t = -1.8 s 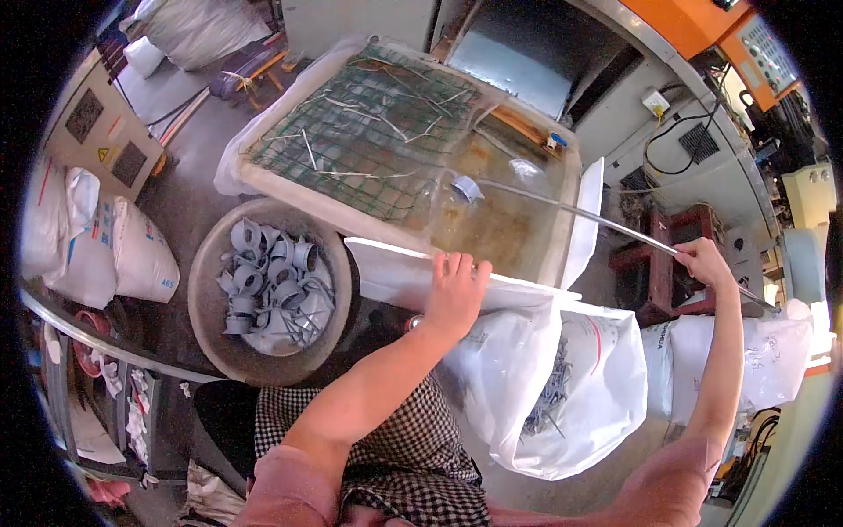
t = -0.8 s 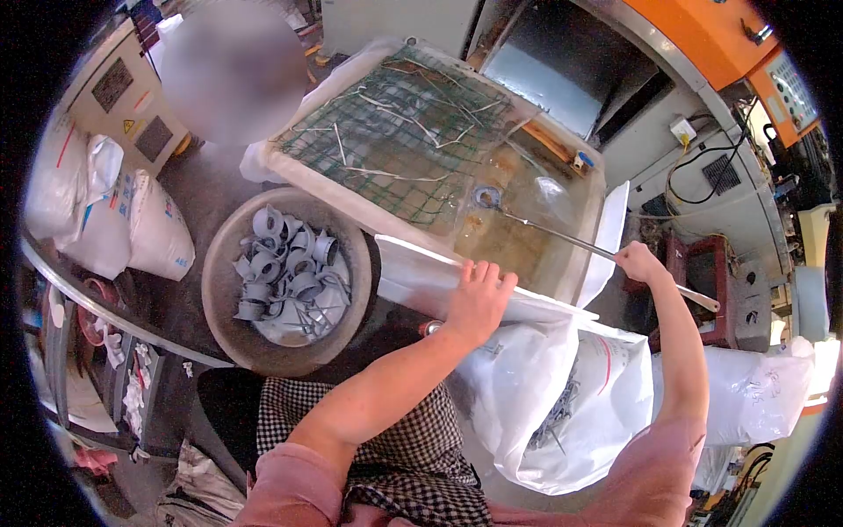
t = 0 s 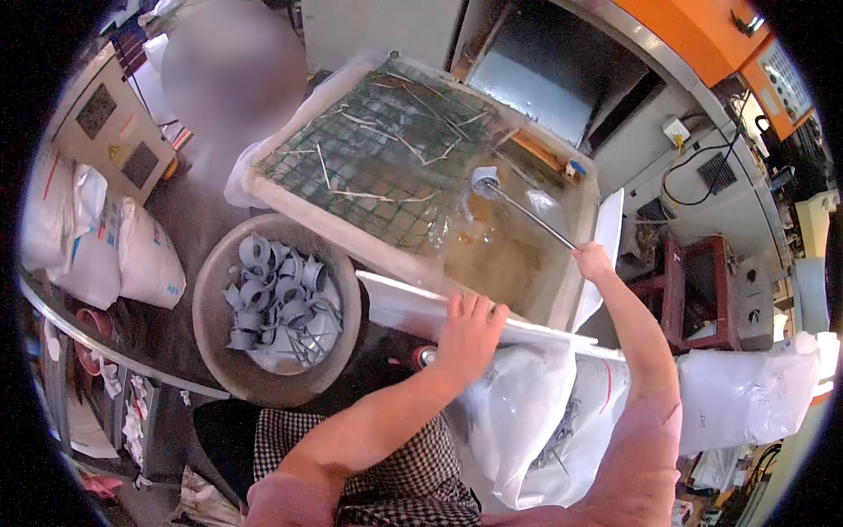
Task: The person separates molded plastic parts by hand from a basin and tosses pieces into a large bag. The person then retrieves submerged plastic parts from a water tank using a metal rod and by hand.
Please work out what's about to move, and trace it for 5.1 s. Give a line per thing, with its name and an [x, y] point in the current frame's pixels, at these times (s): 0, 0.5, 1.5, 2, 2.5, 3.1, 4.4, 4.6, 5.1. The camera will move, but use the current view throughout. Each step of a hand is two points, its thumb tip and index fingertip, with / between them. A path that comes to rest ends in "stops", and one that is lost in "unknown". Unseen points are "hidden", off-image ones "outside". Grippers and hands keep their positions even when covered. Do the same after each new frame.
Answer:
long metal rod: [560, 237] [573, 243] [525, 210] [486, 175] [518, 192] [508, 216] [496, 220] [490, 225] [600, 250]
white foam board: [464, 320] [462, 314] [465, 315] [449, 297] [459, 313] [459, 315] [456, 318] [455, 311] [463, 312]
right hand: [574, 251]/[573, 249] [597, 265]/[597, 264] [540, 229]/[543, 228] [494, 189]/[497, 183] [561, 222]/[557, 211] [547, 244]/[547, 237] [538, 243]/[536, 236] [531, 244]/[528, 236] [645, 269]/[641, 258]

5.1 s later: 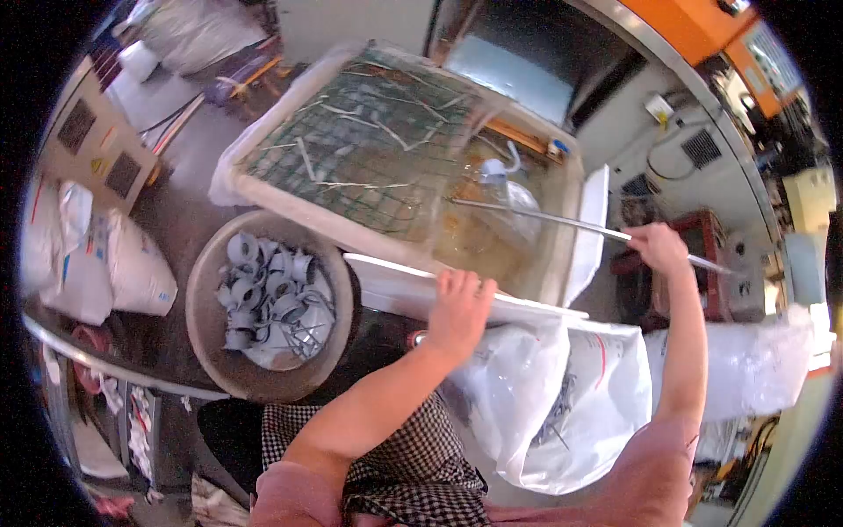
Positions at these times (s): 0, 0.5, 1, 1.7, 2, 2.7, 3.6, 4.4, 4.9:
long metal rod: [586, 227] [631, 192] [629, 217] [694, 275] [692, 280] [623, 244] [450, 250] stops
white foam board: [454, 294] [470, 312] [471, 314] [469, 320] [467, 323] [467, 322] [451, 258] [520, 263] [520, 263]
gray plastic ring with handle: [494, 170] [502, 172] [479, 194] [467, 228] [459, 229] [459, 229] [446, 215] [492, 204] [511, 162]
left hand: [484, 304]/[489, 288] [479, 302]/[484, 291] [482, 303]/[488, 290] [480, 309]/[490, 294] [480, 308]/[490, 292] [479, 312]/[490, 294] [483, 317]/[485, 304] [483, 241]/[472, 227] [530, 178]/[509, 161]
right hand: [632, 243]/[628, 233] [642, 196]/[644, 194] [637, 218]/[636, 212] [726, 278]/[723, 266] [719, 287]/[711, 277] [742, 308]/[734, 299] [478, 212]/[471, 193] [523, 225]/[523, 213] [526, 226]/[532, 205]

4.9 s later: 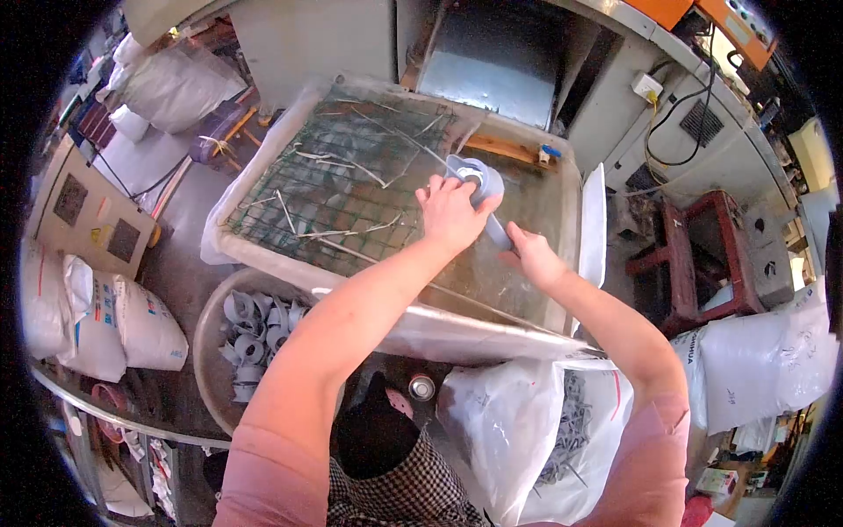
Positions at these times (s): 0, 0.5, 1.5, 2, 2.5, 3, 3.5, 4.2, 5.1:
long metal rod: [445, 291] [445, 291] [445, 291] [445, 291] [431, 282] [578, 267] [614, 283] [572, 275] [531, 266]
white foam board: [461, 333] [461, 333] [461, 333] [461, 333] [425, 329] [427, 354] [431, 357] [424, 343] [434, 343]
gray plastic ring with handle: [478, 187] [467, 190] [470, 228] [471, 229] [471, 229] [471, 229] [471, 229] [437, 219] hidden
thin gray plastic sprue: [428, 149] [444, 152] [419, 166] [584, 448] hidden hidden hidden hidden hidden
left hand: [496, 203]/[472, 187] [481, 197]/[461, 200] [429, 204]/[428, 203] [573, 460]/[589, 444] [452, 349]/[444, 308] [444, 349]/[435, 335] [442, 355]/[434, 342] stops
right hand: [504, 258]/[508, 233] [490, 260]/[498, 242] [484, 241]/[491, 224] [533, 290]/[534, 280] [534, 326]/[535, 319] [658, 304]/[654, 290] [678, 322]/[677, 314] [603, 296]/[602, 286] [560, 284]/[563, 278]

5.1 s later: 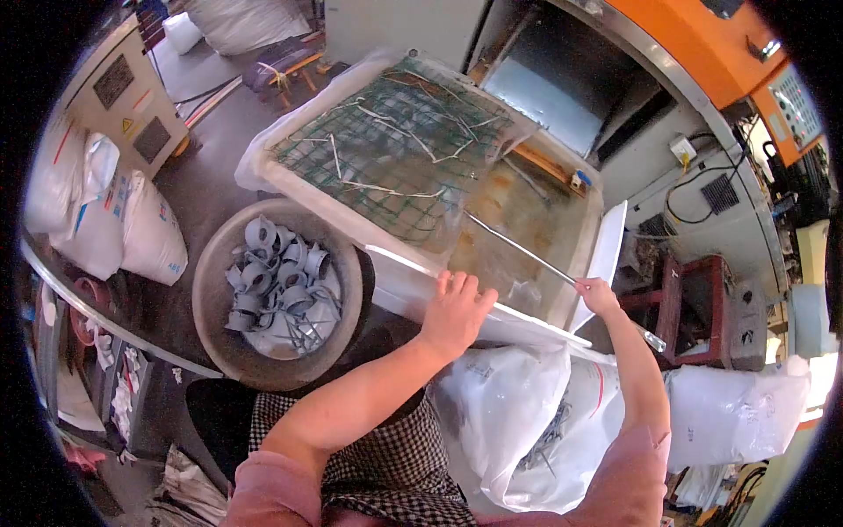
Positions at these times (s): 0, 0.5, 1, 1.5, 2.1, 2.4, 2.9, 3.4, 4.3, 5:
long metal rod: [551, 267] [498, 221] [566, 237] [565, 242] [422, 223] stops
white foam board: [464, 307] [458, 302] [459, 297] [464, 308] [421, 289] stops
bunch of gray plastic handled rings: [263, 274] [263, 274] [263, 274] [263, 274] [263, 274] [263, 274] [263, 274] [255, 302] [222, 315] [234, 308]
left hand: [485, 308]/[483, 298] [477, 300]/[476, 288] [482, 299]/[490, 277] [383, 326]/[372, 292] [196, 365]/[185, 355] [217, 341]/[207, 326] [212, 344]/[203, 321] [229, 318]/[228, 335] [208, 300]/[212, 312] [219, 294]/[219, 293]
right hand: [576, 287]/[578, 283] [520, 233]/[520, 229] [601, 249]/[600, 242] [633, 303]/[628, 296] [393, 192]/[387, 177] [315, 303]/[320, 293] [329, 310]/[330, 283] [262, 308]/[280, 305] [295, 259]/[314, 238] [243, 319]/[240, 299]

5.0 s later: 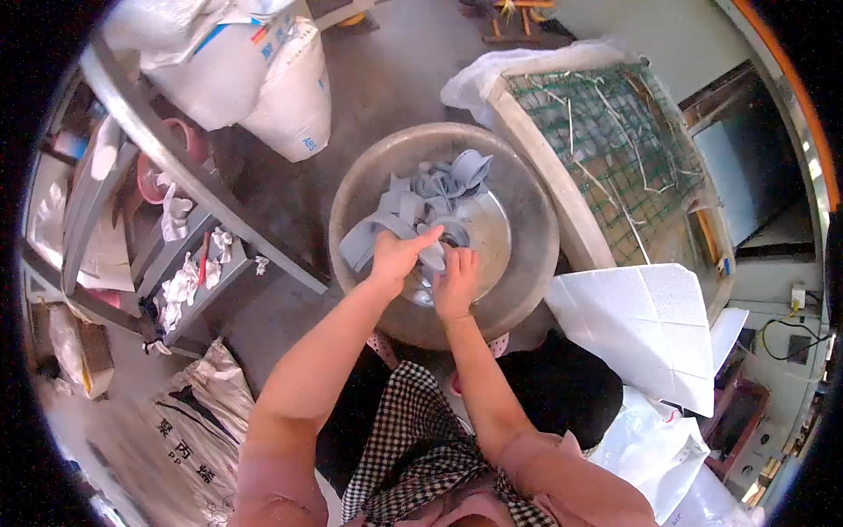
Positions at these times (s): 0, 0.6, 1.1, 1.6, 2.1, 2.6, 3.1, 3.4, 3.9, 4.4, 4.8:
bunch of gray plastic handled rings: [398, 232] [402, 226] [432, 196] [439, 166] hidden hidden hidden hidden hidden hidden hidden
bunch of gray plastic handled rings: hidden hidden hidden hidden [448, 191] [448, 191] [448, 191] [442, 197] [442, 227] [431, 216] [421, 227]
left hand: [434, 231]/[422, 224] [369, 209]/[365, 202] [473, 276]/[460, 242] [492, 255]/[472, 227] unknown
right hand: [436, 266]/[449, 244] [547, 218]/[545, 203] [568, 201]/[584, 190] [492, 217]/[489, 197] [510, 215]/[505, 220] [500, 226]/[504, 218] [439, 212]/[441, 195] [444, 213]/[445, 195] [464, 227]/[456, 221] [469, 200]/[449, 208] [447, 189]/[431, 212]

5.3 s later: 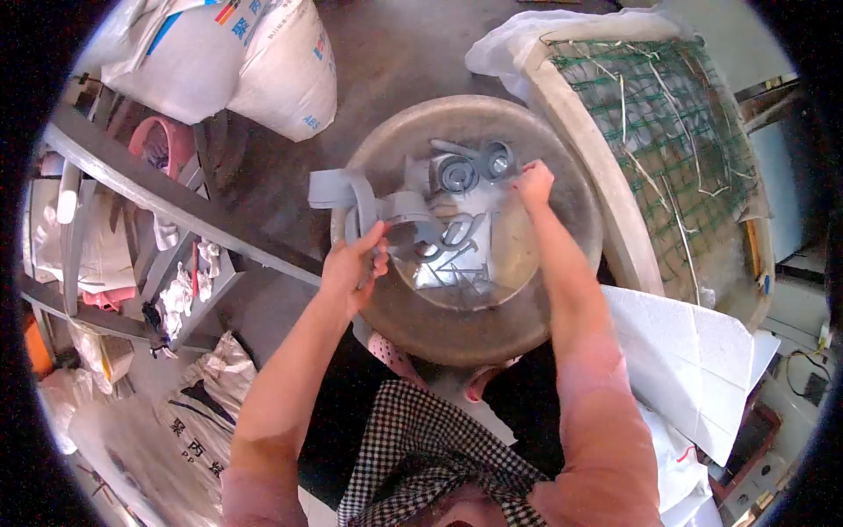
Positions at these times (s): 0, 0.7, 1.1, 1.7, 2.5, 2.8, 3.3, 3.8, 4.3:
bunch of gray plastic handled rings: [366, 204] [362, 196] [422, 183] [310, 182] [297, 188] [296, 187] [298, 176] [279, 161] hidden
small gray plastic rings on sprue: [441, 231] [441, 231] [440, 225] [440, 222] [444, 232] [447, 235] [442, 222] [469, 178] [535, 141]
left hand: [378, 226]/[381, 236] [380, 219]/[387, 228] [434, 268]/[422, 240] [348, 218]/[340, 214] [329, 227]/[320, 220] [331, 225]/[322, 218] [327, 226]/[316, 215] [263, 303]/[247, 280] unknown
right hand: [518, 181]/[526, 168] [513, 196]/[513, 192] [536, 152]/[519, 165] [450, 257]/[451, 206] [454, 275]/[450, 241] [453, 279]/[451, 256] [431, 268]/[436, 248] [481, 198]/[484, 191] [503, 211]/[526, 169]

